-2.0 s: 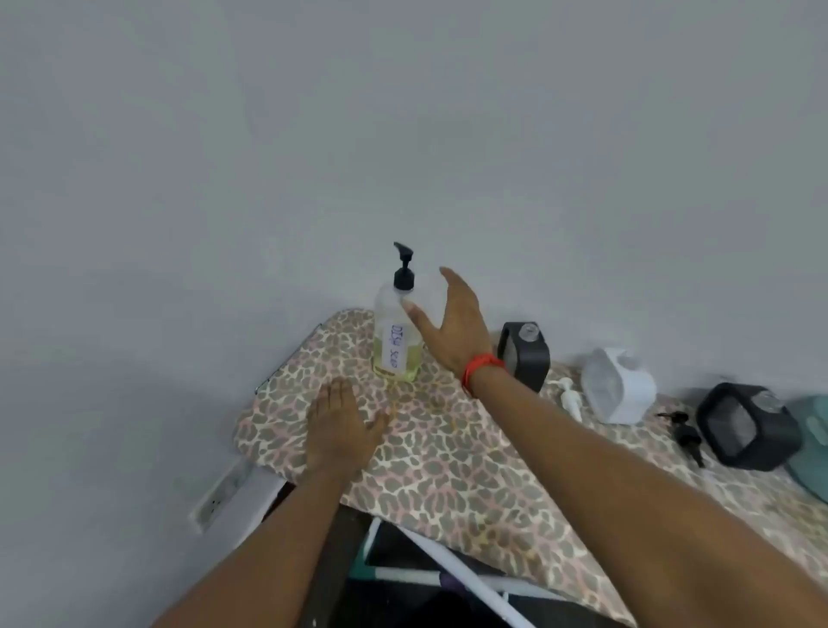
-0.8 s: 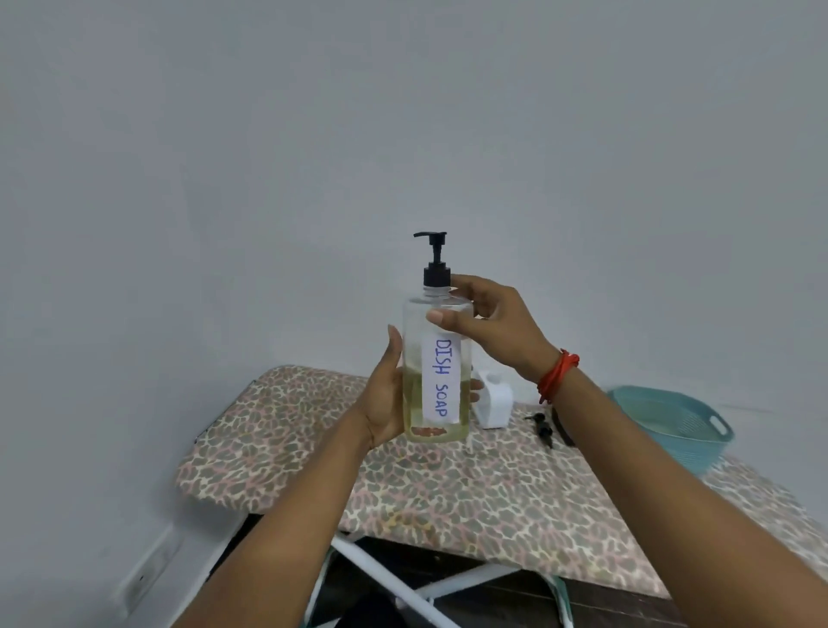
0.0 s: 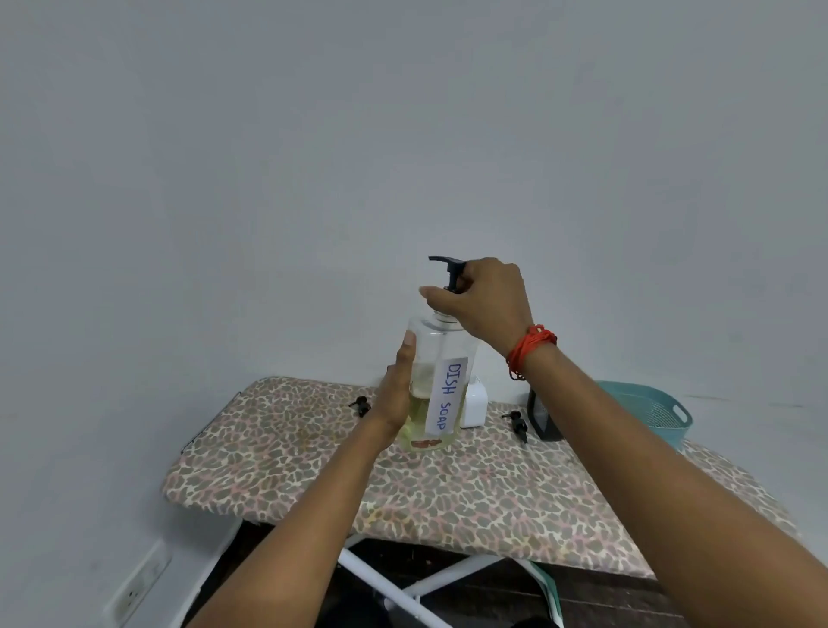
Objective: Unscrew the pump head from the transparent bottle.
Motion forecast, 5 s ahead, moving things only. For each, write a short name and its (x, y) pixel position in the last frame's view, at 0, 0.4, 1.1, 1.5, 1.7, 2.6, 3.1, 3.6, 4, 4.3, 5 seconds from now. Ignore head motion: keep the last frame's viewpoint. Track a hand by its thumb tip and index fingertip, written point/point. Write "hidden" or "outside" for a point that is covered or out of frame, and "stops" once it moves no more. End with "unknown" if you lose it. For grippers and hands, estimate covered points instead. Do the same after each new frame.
transparent dish soap bottle: (439, 382) (427, 385) (431, 394) (423, 400) (421, 408) (416, 424) (410, 441) (409, 443) (414, 444) (437, 449) (518, 449)
black pump head with long tube: (453, 277) (429, 289) (446, 301) (429, 307) (428, 317) (435, 312) (439, 270) (442, 260) (435, 266) (475, 205) (577, 424)
left hand: (411, 323)/(456, 340) (404, 329)/(453, 353) (405, 345)/(443, 352) (399, 350)/(439, 359) (404, 358)/(432, 367) (403, 380)/(422, 387) (401, 407)/(420, 417) (396, 408)/(416, 410) (400, 412)/(421, 413) (422, 423)/(443, 439) (512, 426)/(525, 434)
right hand: (430, 290)/(467, 307) (448, 299)/(436, 266) (414, 313)/(451, 269) (413, 320)/(449, 278) (417, 327)/(447, 284) (418, 322)/(428, 322) (426, 278)/(431, 274) (434, 270)/(439, 265) (429, 278)/(430, 270) (468, 217)/(472, 199) (576, 433)/(575, 428)

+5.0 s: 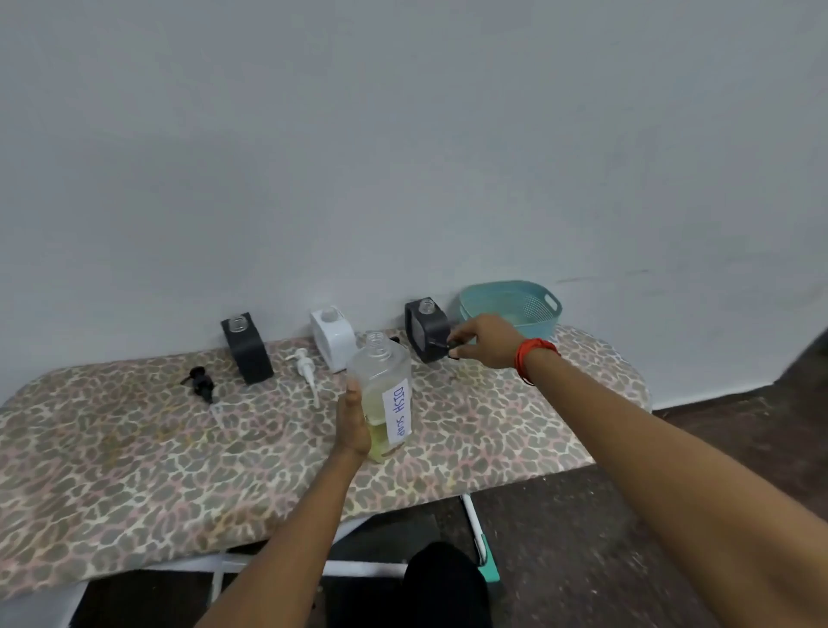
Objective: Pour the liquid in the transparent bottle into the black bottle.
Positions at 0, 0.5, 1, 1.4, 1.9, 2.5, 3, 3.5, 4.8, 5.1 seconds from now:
transparent dish soap bottle: (383, 398) (393, 393) (381, 397) (393, 397) (445, 390) (443, 382) (438, 380) (434, 385) (373, 374) (373, 372)
black pump head with long tube: (450, 346) (464, 372) (467, 375) (471, 379) hidden hidden hidden hidden hidden hidden
black square bottle: (247, 348) (247, 348) (247, 348) (247, 348) (247, 348) (243, 348) (247, 342) (322, 403) (314, 406) (313, 405)
left hand: (369, 377)/(391, 375) (383, 373)/(400, 372) (347, 402)/(344, 399) (328, 444)/(323, 422) (327, 446)/(323, 426) (262, 370)/(210, 318) (269, 353)/(229, 317) (347, 430)/(293, 375) (330, 438)/(283, 383) (332, 437)/(285, 383)
right hand: (451, 355)/(451, 348) (472, 366)/(472, 369) (388, 397)/(370, 346) (380, 399)/(392, 357) (419, 381)/(454, 337) (423, 366)/(451, 337) (420, 367)/(448, 334) (407, 374)/(431, 327) (361, 404)/(340, 345) (365, 405)/(338, 345)

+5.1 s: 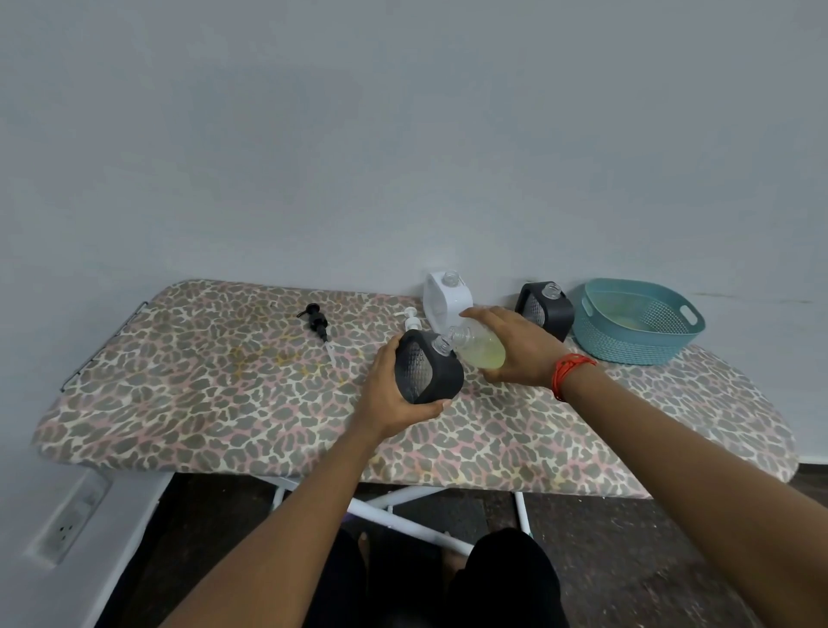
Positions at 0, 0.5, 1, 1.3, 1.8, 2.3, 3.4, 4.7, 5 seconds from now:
transparent dish soap bottle: (498, 347) (513, 334) (518, 329) (519, 326) (521, 326) (522, 324) (522, 325) (519, 330) (508, 342)
right hand: (483, 378)/(465, 312) (493, 370)/(467, 309) (497, 370)/(468, 310) (500, 372)/(470, 311) (504, 370)/(472, 311) (503, 368)/(471, 310) (504, 364)/(472, 310) (497, 366)/(469, 308) (483, 364)/(474, 299)

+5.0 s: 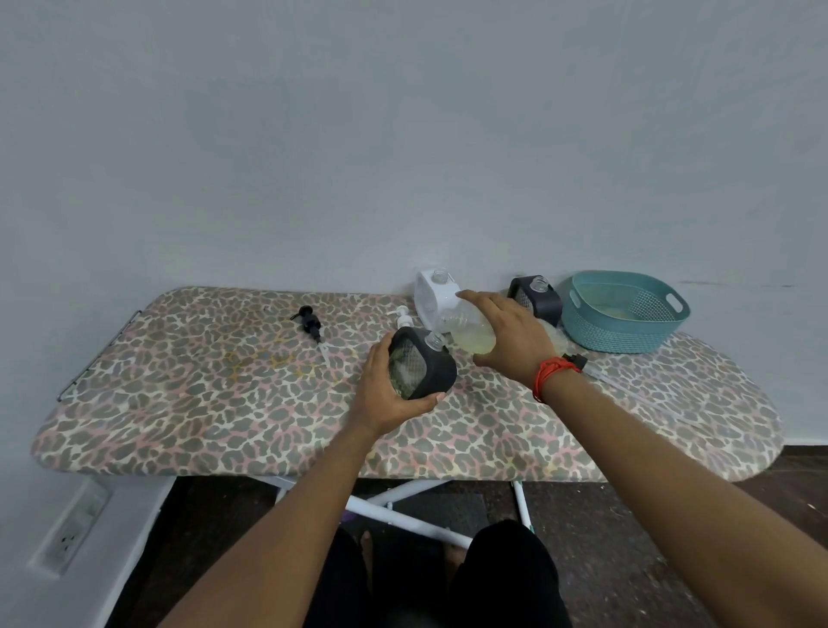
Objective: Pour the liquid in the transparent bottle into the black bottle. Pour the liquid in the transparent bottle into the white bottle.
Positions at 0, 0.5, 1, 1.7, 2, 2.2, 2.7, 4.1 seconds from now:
transparent dish soap bottle: (497, 335) (518, 352) stops
black square bottle: (422, 363) (418, 363) (401, 367) (397, 359) (376, 312) (371, 295) (356, 302) (358, 292)
left hand: (441, 395)/(398, 334) (437, 397)/(394, 337) (443, 396)/(359, 355) (426, 390)/(366, 344) (399, 335)/(345, 297) (388, 323)/(345, 282) (348, 329)/(339, 301) (454, 327)/(407, 282)
right hand: (473, 357)/(462, 295) (493, 343)/(529, 296) (497, 353)/(535, 305) (499, 352)/(541, 304) stops

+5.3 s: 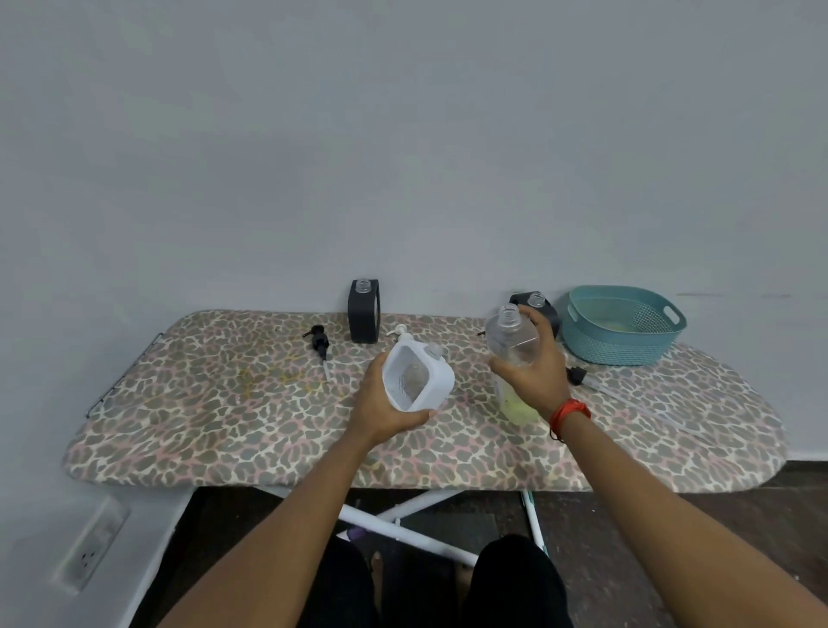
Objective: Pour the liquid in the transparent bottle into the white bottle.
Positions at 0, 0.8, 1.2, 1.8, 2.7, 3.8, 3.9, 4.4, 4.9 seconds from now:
transparent dish soap bottle: (515, 365) (495, 342) (492, 344) (497, 332) (497, 329) stops
right hand: (489, 361)/(517, 312) (476, 368)/(457, 309) (476, 372)/(448, 318) (479, 369)/(448, 316) stops

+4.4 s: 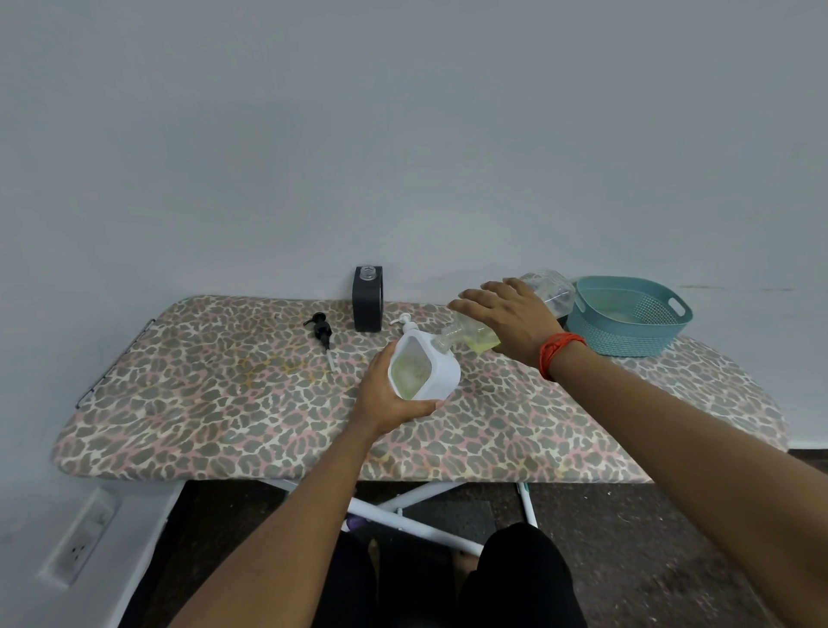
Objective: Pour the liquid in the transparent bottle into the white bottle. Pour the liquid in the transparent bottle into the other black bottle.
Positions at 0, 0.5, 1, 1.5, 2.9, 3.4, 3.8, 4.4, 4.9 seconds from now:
transparent dish soap bottle: (510, 313) (509, 314) (505, 333) (528, 354) (529, 365) (537, 363) (537, 362) (549, 363) (621, 370)
white square bottle: (423, 366) (424, 366) (424, 367) (420, 365) (403, 370) (442, 303) stops
left hand: (439, 403)/(408, 344) (439, 403)/(407, 345) (437, 404)/(405, 343) (441, 404)/(394, 347) (430, 397)/(403, 378) (467, 324)/(445, 314) (469, 314)/(449, 305) (475, 321)/(436, 294) (551, 346)/(502, 297)
right hand: (495, 359)/(459, 305) (494, 356)/(458, 306) (482, 356)/(460, 303) (502, 343)/(535, 299) (505, 363)/(542, 310) (512, 358)/(555, 312) (515, 361)/(559, 313) (523, 355)/(565, 310) (589, 356)/(645, 319)

